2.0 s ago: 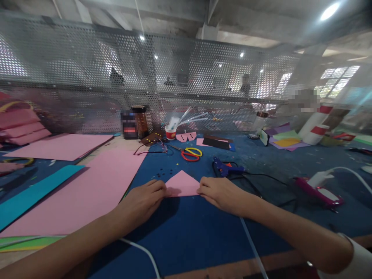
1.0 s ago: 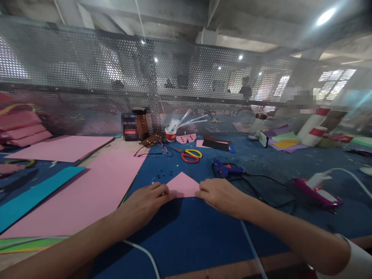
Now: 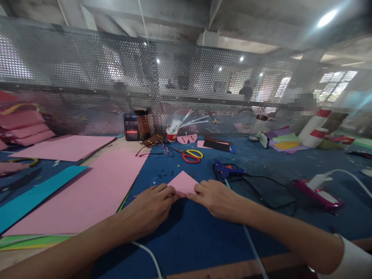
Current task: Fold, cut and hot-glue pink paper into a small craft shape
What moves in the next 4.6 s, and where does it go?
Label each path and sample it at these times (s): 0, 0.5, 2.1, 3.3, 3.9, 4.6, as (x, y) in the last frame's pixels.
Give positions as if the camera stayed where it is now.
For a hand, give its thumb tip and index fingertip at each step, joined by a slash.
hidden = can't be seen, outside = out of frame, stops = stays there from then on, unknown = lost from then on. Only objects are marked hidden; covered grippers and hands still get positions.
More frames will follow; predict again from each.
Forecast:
right hand: (202, 200)/(188, 195) (203, 200)/(188, 196) (204, 196)/(198, 196) (216, 188)/(215, 193) (202, 198)/(187, 196) (211, 200)/(199, 198)

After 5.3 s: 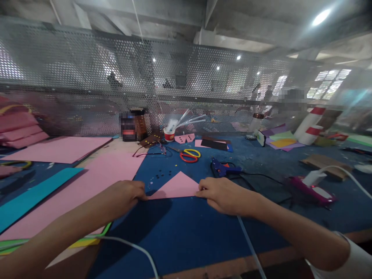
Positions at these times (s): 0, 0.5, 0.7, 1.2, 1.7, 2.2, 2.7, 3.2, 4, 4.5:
left hand: (136, 195)/(146, 203) (129, 196)/(139, 204) (136, 193)/(141, 200) (157, 196)/(159, 200) (156, 198)/(158, 203) (156, 197)/(159, 201) (158, 192)/(160, 197) (157, 196)/(161, 201) (168, 206)/(178, 196) (166, 205)/(178, 196)
right hand: (209, 199)/(197, 197) (208, 199)/(196, 197) (207, 198)/(198, 197) (201, 196)/(200, 195) (202, 196)/(203, 196) (204, 193)/(203, 195) (201, 191)/(202, 191) (204, 194)/(199, 195) (201, 198)/(185, 195) (207, 198)/(191, 195)

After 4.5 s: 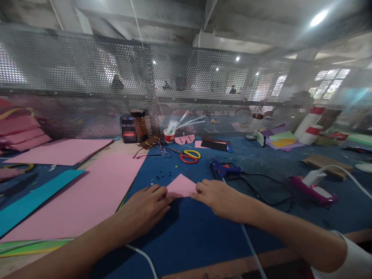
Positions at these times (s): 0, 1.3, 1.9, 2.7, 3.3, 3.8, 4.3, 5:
folded pink paper triangle: (181, 187) (181, 188) (182, 188) (181, 188) (181, 189) (180, 188) (181, 186) (185, 174)
left hand: (167, 205)/(178, 197) (156, 199)/(155, 207) (149, 198)/(146, 207) (143, 193)/(137, 203) (149, 192)/(142, 199) (160, 198)/(159, 203) (162, 196)/(161, 197) (187, 185)/(185, 191)
right hand: (207, 198)/(191, 196) (217, 194)/(212, 200) (221, 192)/(214, 199) (225, 191)/(218, 197) (218, 189)/(215, 193) (200, 193)/(200, 193) (202, 193)/(201, 194) (195, 194)/(194, 194)

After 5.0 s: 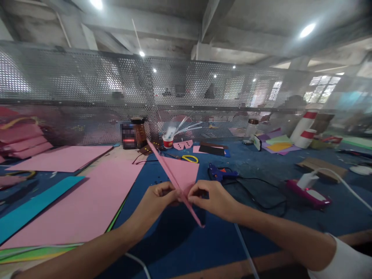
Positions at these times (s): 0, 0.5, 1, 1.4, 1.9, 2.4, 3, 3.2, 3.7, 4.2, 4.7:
folded pink paper triangle: (181, 178) (192, 206) (191, 205) (187, 202) (180, 200) (179, 201) (179, 204) stops
blue hot glue gun: (220, 173) (220, 173) (220, 173) (220, 173) (216, 173) (221, 164) (200, 186) (198, 190) (193, 194) stops
left hand: (183, 189)/(181, 195) (188, 207)/(184, 214) (185, 212)/(179, 210) (177, 211)/(174, 211) (169, 210)/(170, 213) (167, 211)/(171, 214) (168, 211)/(170, 210) (164, 212)/(170, 208) (166, 210)/(166, 210) (169, 208)/(168, 208) (170, 209)/(168, 208)
right hand: (190, 198)/(190, 197) (190, 183)/(197, 189) (191, 181)/(197, 188) (197, 177)/(199, 184) (228, 177)/(218, 168) (227, 171)/(221, 164) (202, 198)/(200, 197) (200, 201)/(198, 199) (195, 205)/(201, 197) (195, 206)/(201, 200) (194, 207)/(200, 202)

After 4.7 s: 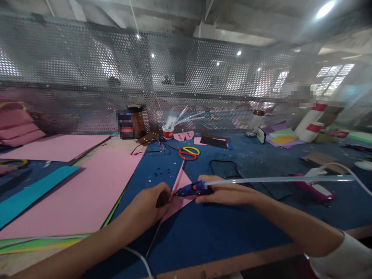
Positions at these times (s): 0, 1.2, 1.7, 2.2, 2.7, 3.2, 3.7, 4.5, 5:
folded pink paper triangle: (178, 200) (179, 197) (180, 197) (180, 195) (182, 194) (182, 193) (182, 192) (180, 196) (180, 197)
blue hot glue gun: (195, 188) (196, 179) (196, 179) (199, 171) (217, 153) (238, 150) (245, 152) (249, 155) (249, 155)
right hand: (197, 202)/(203, 195) (196, 191)/(197, 188) (196, 190)/(196, 187) (199, 182)/(197, 186) (217, 162)/(216, 155) (241, 156)/(241, 150) (246, 154)/(248, 150) (189, 183)/(177, 182) (187, 184)/(178, 184)

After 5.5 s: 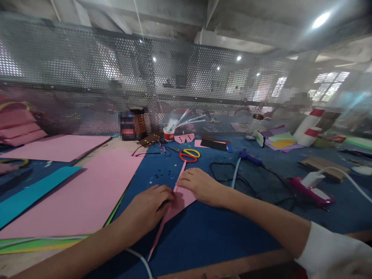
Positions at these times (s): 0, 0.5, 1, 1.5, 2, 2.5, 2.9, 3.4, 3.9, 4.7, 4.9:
right hand: (187, 187)/(178, 187) (186, 189)/(176, 189) (189, 184)/(178, 184) (191, 182)/(180, 181) (186, 193)/(176, 193) (188, 187)/(178, 189) (186, 190)/(178, 190) (186, 189)/(178, 188) (191, 180)/(180, 178) stops

